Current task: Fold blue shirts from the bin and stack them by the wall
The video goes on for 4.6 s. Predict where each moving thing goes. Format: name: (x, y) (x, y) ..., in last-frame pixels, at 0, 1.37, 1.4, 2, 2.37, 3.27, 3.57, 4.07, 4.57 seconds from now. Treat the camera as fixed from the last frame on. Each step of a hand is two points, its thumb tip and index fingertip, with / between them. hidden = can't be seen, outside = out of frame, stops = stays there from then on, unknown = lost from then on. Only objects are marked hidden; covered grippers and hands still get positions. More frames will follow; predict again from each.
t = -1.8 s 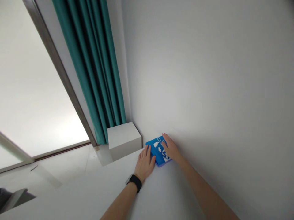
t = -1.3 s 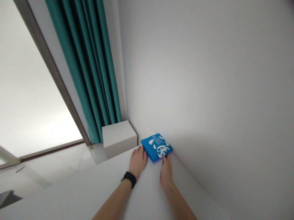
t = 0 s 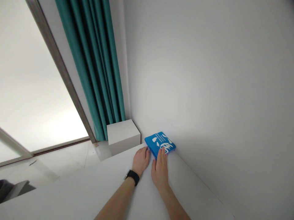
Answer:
left hand: (147, 151)/(149, 148) outside outside outside outside unknown
right hand: (155, 160)/(160, 148) (110, 212)/(106, 216) (107, 214)/(103, 218) outside outside outside outside outside outside

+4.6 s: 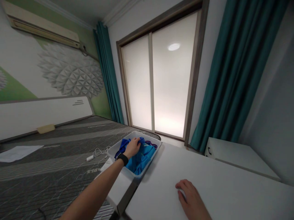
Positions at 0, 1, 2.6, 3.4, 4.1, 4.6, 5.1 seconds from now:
royal blue Yantai Marathon T-shirt: (128, 144) (140, 155) (200, 189) (207, 197) (208, 188) (217, 188) (226, 195)
left hand: (140, 143)/(141, 143) (132, 148)/(134, 149) unknown
right hand: (179, 190)/(175, 188) (154, 158)/(148, 153) (219, 170)/(221, 161) (260, 201)/(257, 188) (226, 204)/(217, 202) (282, 214)/(275, 219) (216, 200)/(212, 179)

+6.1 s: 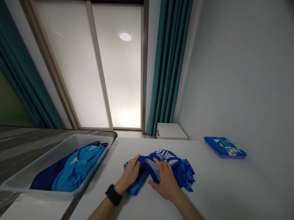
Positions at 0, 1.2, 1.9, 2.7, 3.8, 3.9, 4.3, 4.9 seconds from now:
royal blue Yantai Marathon T-shirt: (163, 166) (156, 159) (159, 138) (159, 144) (155, 156) (155, 156) (157, 163) (156, 158)
left hand: (143, 159)/(145, 165) (142, 156)/(145, 159) (140, 135)/(142, 133) (140, 138)/(143, 134) (137, 172)/(140, 167) (136, 168)/(138, 162) (135, 182)/(136, 169) (150, 173)/(152, 159)
right hand: (153, 175)/(154, 159) (162, 168)/(157, 162) (168, 148)/(163, 143) (176, 153)/(170, 147) (186, 171)/(176, 160) (186, 173)/(176, 162) (196, 183)/(182, 172) (162, 170)/(162, 159)

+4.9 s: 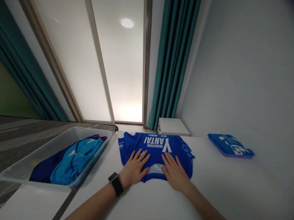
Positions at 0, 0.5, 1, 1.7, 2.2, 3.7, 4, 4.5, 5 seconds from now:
royal blue Yantai Marathon T-shirt: (155, 155) (156, 168) (157, 166) (157, 165) (159, 161) (155, 156) stops
left hand: (149, 170)/(151, 156) (147, 192)/(151, 171) (155, 163)/(154, 152) (140, 152)/(135, 144) (149, 163)/(150, 150) (131, 134)/(132, 134) (130, 132)/(132, 133) (132, 133)/(131, 132) (127, 131)/(128, 131)
right hand: (161, 167)/(161, 156) (160, 190)/(161, 173) (162, 162)/(162, 152) (169, 165)/(170, 155) (167, 166)/(168, 156) (175, 143)/(175, 141) (179, 139)/(179, 140) (182, 139)/(184, 143) (186, 135)/(185, 136)

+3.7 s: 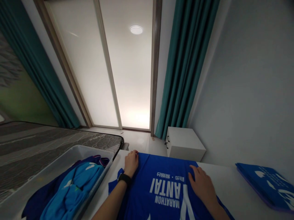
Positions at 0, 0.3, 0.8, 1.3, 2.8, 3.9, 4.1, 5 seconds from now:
royal blue Yantai Marathon T-shirt: (164, 191) (165, 191) (165, 190) (166, 191) (166, 194) (167, 197) (167, 196) (167, 193)
left hand: (136, 155)/(138, 154) (136, 153)/(138, 153) (137, 154)/(136, 151) (132, 152)/(134, 150) (130, 159)/(135, 160) (132, 175)/(131, 171) (133, 175)/(133, 168) (141, 160)/(138, 152)
right hand: (191, 173)/(190, 168) (197, 167)/(197, 168) (201, 169)/(203, 173) (206, 163)/(204, 163) (206, 176)/(199, 173) (205, 186)/(200, 177) (182, 175)/(182, 164) (182, 170)/(186, 162)

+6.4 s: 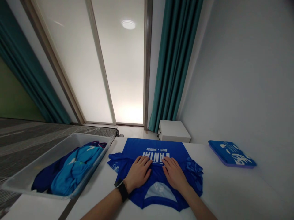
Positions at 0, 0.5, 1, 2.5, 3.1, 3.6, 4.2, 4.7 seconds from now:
royal blue Yantai Marathon T-shirt: (156, 169) (157, 176) (156, 179) (157, 182) (154, 176) (155, 177) (153, 178) (162, 176)
left hand: (150, 168)/(153, 160) (147, 177)/(148, 163) (150, 189)/(151, 172) (114, 169)/(118, 168) (108, 170)/(113, 162) unknown
right hand: (164, 166)/(161, 160) (165, 177)/(162, 165) (165, 191)/(165, 175) (144, 185)/(140, 176) (126, 177)/(121, 174) (128, 176)/(121, 175) (123, 173)/(124, 174) (145, 161)/(145, 167)

